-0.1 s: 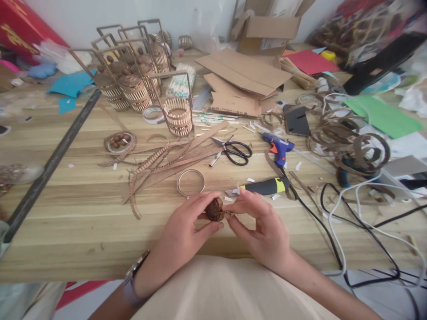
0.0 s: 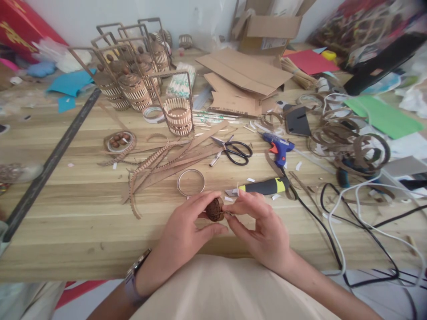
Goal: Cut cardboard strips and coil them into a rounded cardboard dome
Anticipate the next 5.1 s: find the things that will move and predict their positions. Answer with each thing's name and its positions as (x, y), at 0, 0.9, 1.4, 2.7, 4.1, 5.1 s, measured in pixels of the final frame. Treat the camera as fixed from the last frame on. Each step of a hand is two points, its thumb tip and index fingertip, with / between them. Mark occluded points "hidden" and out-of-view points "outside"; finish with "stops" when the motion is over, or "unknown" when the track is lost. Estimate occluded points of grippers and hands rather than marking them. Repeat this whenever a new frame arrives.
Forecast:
coiled cardboard dome: (215, 210) (219, 214) (219, 215) (217, 215) (214, 218) (216, 219)
small white tape piece: (236, 191) (230, 211) (229, 211) (225, 208) (220, 213) hidden
left hand: (224, 222)/(226, 197) (220, 221)/(230, 199) (219, 223)/(231, 200) (218, 224)/(224, 199) (214, 222)/(223, 205) (215, 220)/(223, 203)
right hand: (232, 212)/(240, 190) (231, 208)/(233, 211) (229, 206)/(232, 212) (226, 211)/(225, 207) (226, 216)/(223, 222) (226, 216)/(223, 224)

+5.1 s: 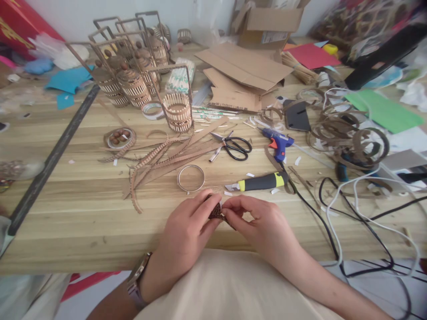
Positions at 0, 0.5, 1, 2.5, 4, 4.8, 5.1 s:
right hand: (226, 209)/(223, 216) (226, 209)/(224, 217) (227, 209)/(224, 216) (231, 208)/(227, 216) (269, 191)/(267, 194) (288, 197)/(285, 194) (244, 231)/(243, 231)

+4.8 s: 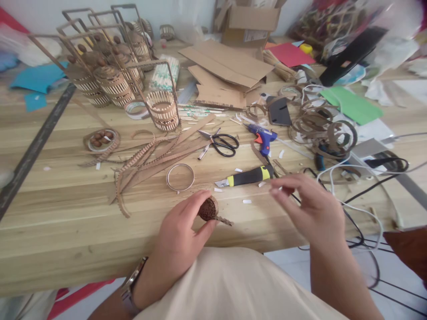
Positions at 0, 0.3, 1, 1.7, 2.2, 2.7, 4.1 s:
coiled cardboard dome: (208, 209) (208, 210) (213, 212) (205, 220) (178, 221) (169, 211) (191, 213)
long corrugated cardboard strip: hidden hidden hidden hidden hidden (151, 152) (262, 182)
left hand: (205, 216)/(212, 194) (205, 217)/(212, 194) (205, 217)/(220, 198) (210, 227)/(213, 206) (181, 226)/(187, 208) (171, 220)/(174, 196) (182, 225)/(205, 200)
right hand: (272, 189)/(269, 186) (232, 224)/(231, 225) (226, 212)/(224, 217) (210, 214)/(224, 218) (198, 171)/(199, 174) (168, 152)/(168, 156) (215, 212)/(202, 205)

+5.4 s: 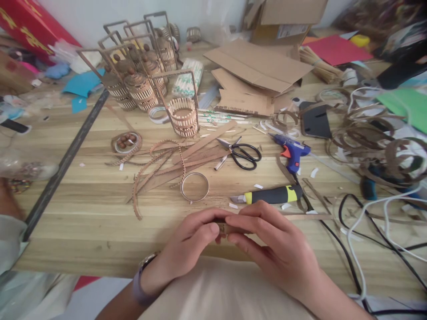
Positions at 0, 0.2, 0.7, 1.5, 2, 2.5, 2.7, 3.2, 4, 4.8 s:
coiled cardboard dome: (221, 230) (215, 226) (216, 231) (219, 223) (220, 240) (220, 226) (221, 231) (220, 237) (220, 243) (226, 232)
long corrugated cardboard strip: (304, 216) (302, 217) (281, 217) (263, 201) (241, 201) (254, 189) (259, 190) (244, 200) (246, 202) (249, 193)
left hand: (219, 225)/(241, 220) (229, 226)/(240, 222) (210, 222)/(214, 223) (235, 240)/(226, 203) (216, 265)/(237, 218) (241, 256)/(229, 201) (241, 264)/(233, 208) (232, 279)/(233, 208) (236, 283)/(235, 214) (237, 256)/(236, 212)
right hand: (234, 229)/(227, 224) (230, 229)/(225, 228) (225, 233)/(224, 228) (239, 235)/(224, 228) (245, 244)/(229, 241) (252, 247)/(228, 236) (255, 251)/(228, 239) (247, 238)/(232, 237) (252, 248)/(235, 247) (246, 241)/(233, 239)

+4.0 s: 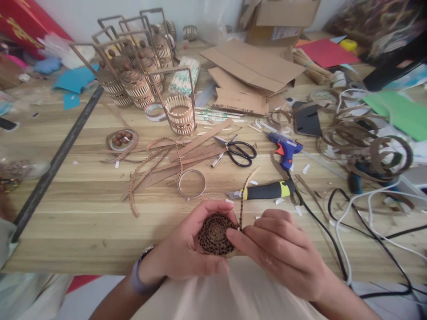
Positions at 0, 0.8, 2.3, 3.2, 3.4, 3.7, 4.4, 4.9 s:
coiled cardboard dome: (217, 235) (222, 225) (217, 212) (191, 225) (202, 224) (208, 227) (208, 228) (205, 220)
thin tape roll: (191, 184) (191, 184) (191, 184) (191, 189) (198, 187) (206, 190) (205, 190) (199, 185)
long corrugated cardboard strip: (242, 196) (245, 187) (266, 254) (246, 256) (251, 262) (251, 269) (251, 268) (258, 257)
left hand: (232, 271)/(231, 207) (233, 248)/(232, 207) (228, 224)/(226, 198) (194, 232)/(202, 213) (203, 235)/(214, 213) (207, 240)/(219, 215) (209, 240)/(219, 216) (208, 229)/(216, 207)
right hand: (248, 238)/(231, 238) (242, 233)/(230, 232) (230, 216)/(227, 214) (201, 194)/(201, 197) (213, 192)/(212, 185) (218, 192)/(223, 171) (228, 187)/(224, 177) (235, 182)/(228, 178)

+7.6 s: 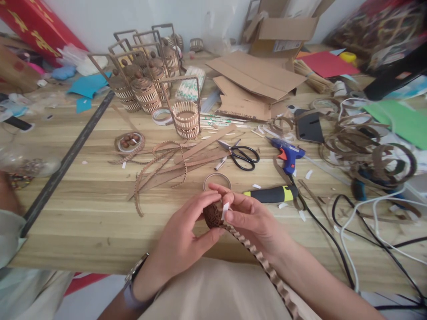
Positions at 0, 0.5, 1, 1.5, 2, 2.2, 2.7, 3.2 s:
long corrugated cardboard strip: (264, 262) (265, 261) (265, 262) (265, 260) (270, 261) (272, 260) (275, 255) (276, 258)
left hand: (221, 225)/(225, 197) (221, 226)/(226, 198) (217, 224)/(223, 198) (223, 227)/(222, 193) (224, 226)/(232, 204) (220, 222)/(227, 200) (219, 217)/(223, 194) (221, 215)/(223, 193)
right hand: (224, 216)/(226, 210) (222, 208)/(225, 208) (219, 206)/(222, 204) (221, 208)/(220, 206) (224, 215)/(217, 193) (231, 195)/(230, 195) (231, 206)/(229, 210) (232, 207)/(227, 213)

